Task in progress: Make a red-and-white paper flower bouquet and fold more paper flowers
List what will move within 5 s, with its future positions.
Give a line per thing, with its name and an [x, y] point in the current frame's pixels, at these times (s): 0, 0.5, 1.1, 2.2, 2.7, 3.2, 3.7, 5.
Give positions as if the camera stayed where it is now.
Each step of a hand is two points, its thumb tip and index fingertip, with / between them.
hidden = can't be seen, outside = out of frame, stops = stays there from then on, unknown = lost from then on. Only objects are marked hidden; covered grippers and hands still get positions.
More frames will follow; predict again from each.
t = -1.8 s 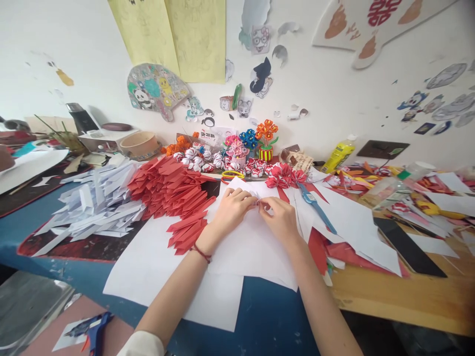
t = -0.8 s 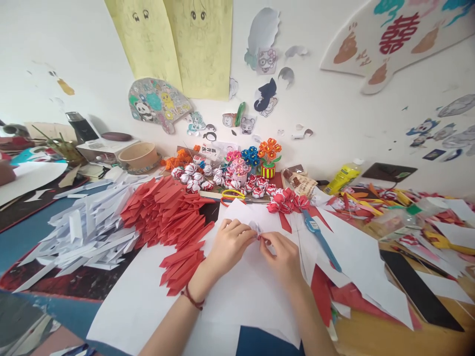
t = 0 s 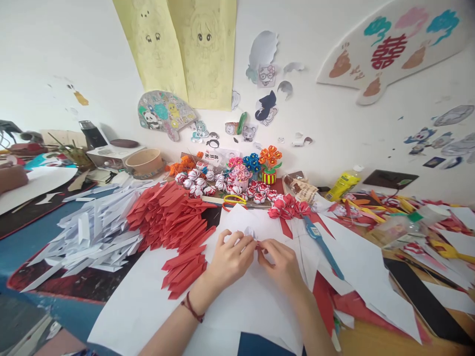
red-and-white paper flower: [251, 235] [252, 241] [253, 239] [255, 248] [253, 250] [250, 247] [251, 249] [248, 267]
left hand: [251, 247]/[257, 244] [251, 253]/[248, 261] [252, 249]/[252, 250] [253, 246]/[248, 253] [252, 246]/[247, 250] [249, 242]/[243, 246] [251, 243]/[247, 248] [254, 258]/[250, 261]
right hand: [263, 249]/[258, 251] [266, 255]/[262, 265] [265, 246]/[260, 252] [258, 256]/[257, 263] [257, 258]/[262, 269] [256, 258]/[255, 257] [258, 252]/[256, 248] [252, 263]/[253, 270]

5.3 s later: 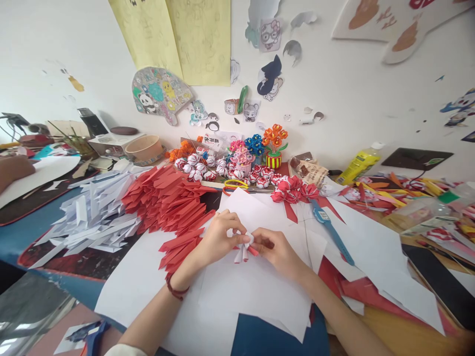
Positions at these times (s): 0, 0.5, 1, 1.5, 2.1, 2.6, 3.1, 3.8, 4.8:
red-and-white paper flower: [246, 245] [252, 236] [251, 240] [250, 229] [250, 231] [254, 217] [253, 221] [254, 217] [254, 216]
left hand: [252, 235]/[245, 239] [253, 233]/[252, 235] [251, 235]/[248, 237] [247, 226]/[246, 230] [247, 223]/[244, 228] [250, 232]/[245, 234] [243, 230]/[241, 233] [251, 234]/[248, 232] [251, 231]/[257, 226]
right hand: [250, 242]/[251, 249] [258, 236]/[257, 239] [257, 238]/[255, 242] [256, 239]/[260, 245] [262, 239]/[265, 252] [266, 232]/[267, 240] [268, 227]/[264, 230] [267, 227]/[263, 224] [265, 231]/[260, 228]

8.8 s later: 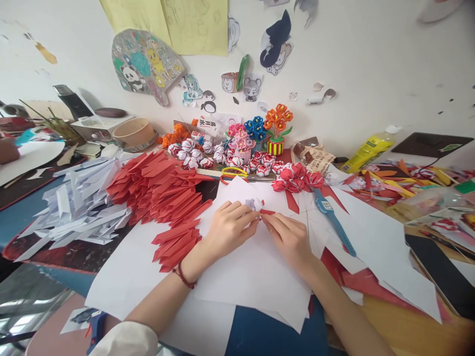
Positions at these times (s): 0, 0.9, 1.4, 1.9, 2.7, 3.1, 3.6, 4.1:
red-and-white paper flower: [255, 207] [254, 207] [255, 209] [249, 210] [251, 214] [254, 215] stops
left hand: [256, 220]/[259, 217] [256, 221]/[260, 218] [254, 219]/[259, 216] [252, 224]/[261, 222] [249, 226]/[253, 229] [254, 228]/[258, 229] [251, 220]/[257, 211] [255, 221]/[253, 222]
right hand: [268, 222]/[261, 217] [266, 223]/[261, 218] [266, 224]/[262, 223] [265, 226]/[261, 227] [268, 223]/[259, 228] [270, 223]/[262, 230] [264, 222]/[265, 221] [262, 229]/[266, 239]

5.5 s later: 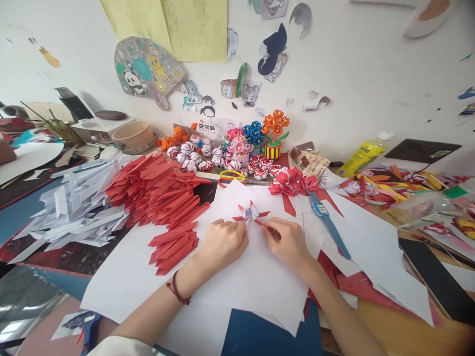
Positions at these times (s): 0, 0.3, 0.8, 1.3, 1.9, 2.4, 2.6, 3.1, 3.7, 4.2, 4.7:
red-and-white paper flower: [250, 214] [250, 216] [249, 214] [249, 213] [254, 216] [254, 215] [254, 216] [254, 216] [253, 216] [253, 218] [258, 221]
left hand: [243, 231]/[238, 238] [238, 230]/[236, 236] [252, 235]/[254, 228] [250, 232]/[253, 225] [251, 233]/[257, 225] [250, 233]/[256, 225] [250, 233]/[258, 226] [251, 232]/[259, 224] [253, 229]/[257, 229] [252, 235]/[253, 237] [258, 235]/[256, 236]
right hand: [265, 228]/[266, 236] [274, 224]/[267, 229] [269, 225]/[267, 231] [269, 224]/[264, 215] [264, 230]/[259, 226] [263, 230]/[259, 226] [263, 230]/[259, 226] [267, 230]/[261, 228] [264, 232]/[260, 230] [268, 231]/[257, 230] [275, 230]/[264, 235]

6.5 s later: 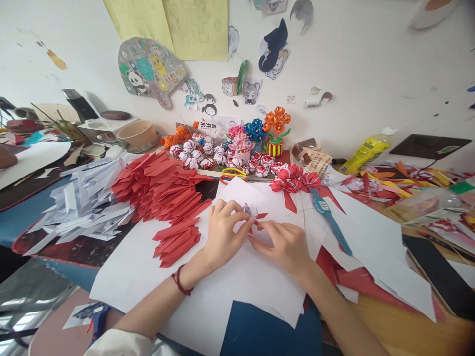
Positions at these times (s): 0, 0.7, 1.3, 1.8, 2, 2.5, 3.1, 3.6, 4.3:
left hand: [252, 218]/[251, 221] [253, 219]/[253, 224] [252, 219]/[249, 221] [255, 227]/[251, 228] [255, 227]/[251, 230] [257, 227]/[251, 226] [249, 224]/[249, 212] [247, 229]/[250, 214] [251, 230]/[248, 220]
right hand: [256, 234]/[261, 231] [263, 229]/[264, 237] [264, 231]/[266, 241] [265, 232]/[265, 240] [264, 231]/[265, 239] [262, 232]/[264, 240] [263, 227]/[262, 232] [260, 225]/[253, 210] [258, 228]/[250, 214]

